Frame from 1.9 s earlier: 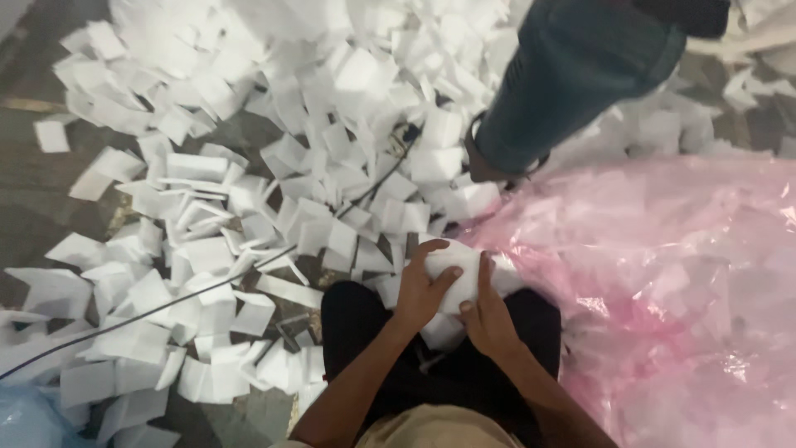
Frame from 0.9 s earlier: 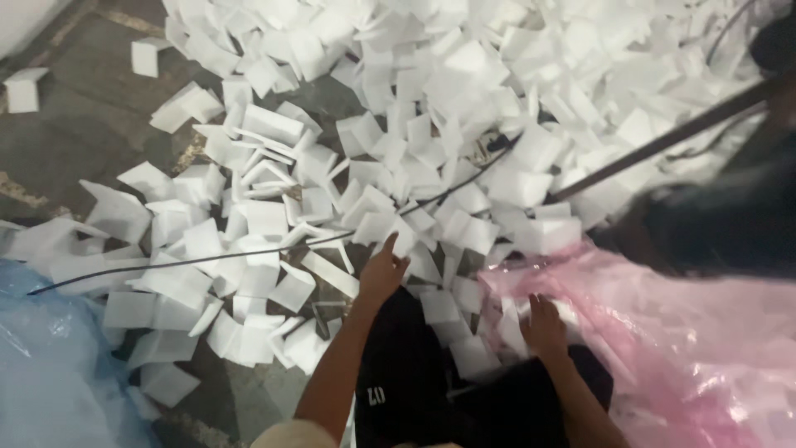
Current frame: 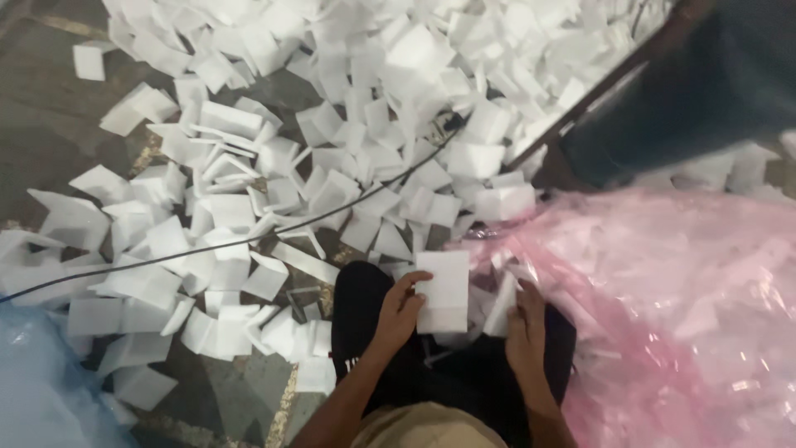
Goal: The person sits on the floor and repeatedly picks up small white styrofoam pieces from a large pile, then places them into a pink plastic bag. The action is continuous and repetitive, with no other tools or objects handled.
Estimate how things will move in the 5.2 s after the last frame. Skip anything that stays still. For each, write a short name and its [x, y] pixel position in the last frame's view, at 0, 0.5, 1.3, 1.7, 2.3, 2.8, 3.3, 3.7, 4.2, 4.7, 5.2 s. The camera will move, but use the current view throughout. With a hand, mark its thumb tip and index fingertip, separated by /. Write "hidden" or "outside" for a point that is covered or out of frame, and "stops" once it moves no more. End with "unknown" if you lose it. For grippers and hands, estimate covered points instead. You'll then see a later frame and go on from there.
white L-shaped foam piece: [442, 291] [475, 324] [503, 233] [508, 281] [494, 314] [495, 270] [503, 188] [485, 286] [521, 335] hidden hidden
flat white foam square: [501, 305] [496, 299] [526, 217] [532, 250] [511, 295] [510, 275] [525, 212] [499, 278] [537, 323] hidden hidden
white L-shaped foam piece: hidden hidden hidden hidden hidden hidden hidden hidden [440, 243] [440, 243] [419, 227]
left hand: [421, 299]/[429, 279] [465, 321]/[451, 286] [504, 216]/[492, 188] [500, 279]/[489, 233] [481, 325]/[464, 261] [488, 255]/[472, 216] [508, 178]/[487, 145] [476, 273]/[461, 236] [464, 341]/[459, 309] [387, 274]/[380, 262] [414, 238]/[417, 229]
right hand: [515, 313]/[519, 289] [499, 322]/[504, 285] [543, 218]/[521, 205] [517, 276]/[533, 239] [493, 324]/[516, 280] [519, 276]/[503, 251] [539, 200]/[515, 205] [479, 301]/[512, 258] [577, 334]/[578, 319] [541, 290]/[537, 280] [497, 306]/[495, 289]

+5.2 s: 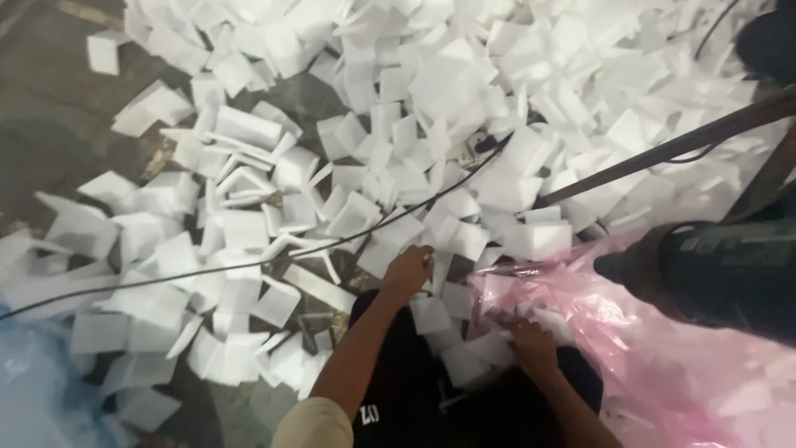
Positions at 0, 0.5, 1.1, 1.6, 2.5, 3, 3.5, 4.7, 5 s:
white L-shaped foam piece: [437, 268] [458, 270] outside outside [563, 373] [547, 356] outside [559, 248] [552, 363]
flat white foam square: hidden [507, 372] [506, 367] [510, 362] [540, 275] [548, 279] [532, 358] [556, 256] [538, 309]
left hand: [426, 262]/[430, 251] [440, 289]/[442, 268] [461, 374]/[454, 338] [471, 387]/[468, 349] [521, 305]/[513, 264] [525, 307]/[509, 256] [503, 395]/[492, 323] [540, 225]/[519, 181] [518, 299]/[500, 254]
right hand: [509, 340]/[508, 322] [508, 360]/[513, 351] [517, 351]/[511, 331] [526, 356]/[525, 336] [554, 296]/[531, 279] [554, 295]/[544, 262] [498, 390]/[542, 332] [569, 238]/[531, 240] [536, 319]/[543, 280]

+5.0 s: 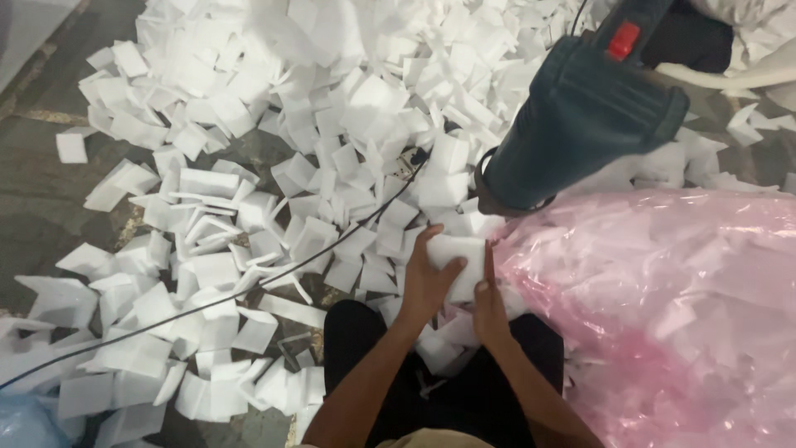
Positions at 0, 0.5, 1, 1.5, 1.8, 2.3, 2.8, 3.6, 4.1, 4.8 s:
white L-shaped foam piece: [455, 265] [500, 340] hidden hidden hidden hidden hidden hidden hidden hidden
flat white foam square: [484, 266] [521, 330] hidden hidden hidden hidden hidden hidden hidden hidden
white L-shaped foam piece: [378, 275] [378, 275] [378, 275] [378, 275] [390, 240] [434, 308] [445, 309] [448, 321] [464, 261] [463, 265]
flat white foam square: hidden hidden hidden hidden [477, 320] [466, 346] [496, 323] [481, 300] [494, 238] [491, 255]
left hand: [462, 258]/[441, 226] [450, 349]/[438, 318] [375, 299]/[367, 288] [385, 260]/[385, 246] [399, 274]/[395, 249] [414, 295]/[424, 294] [424, 313]/[425, 296] [458, 325]/[438, 289] [471, 253]/[457, 224] [471, 295]/[455, 249]
right hand: [485, 276]/[489, 246] [537, 336]/[536, 322] [538, 296]/[535, 284] [464, 324]/[460, 307] [474, 323]/[473, 312] [471, 327]/[466, 319] [501, 326]/[489, 309] [489, 317]/[484, 287] [511, 251]/[490, 249] [488, 287]/[498, 252]

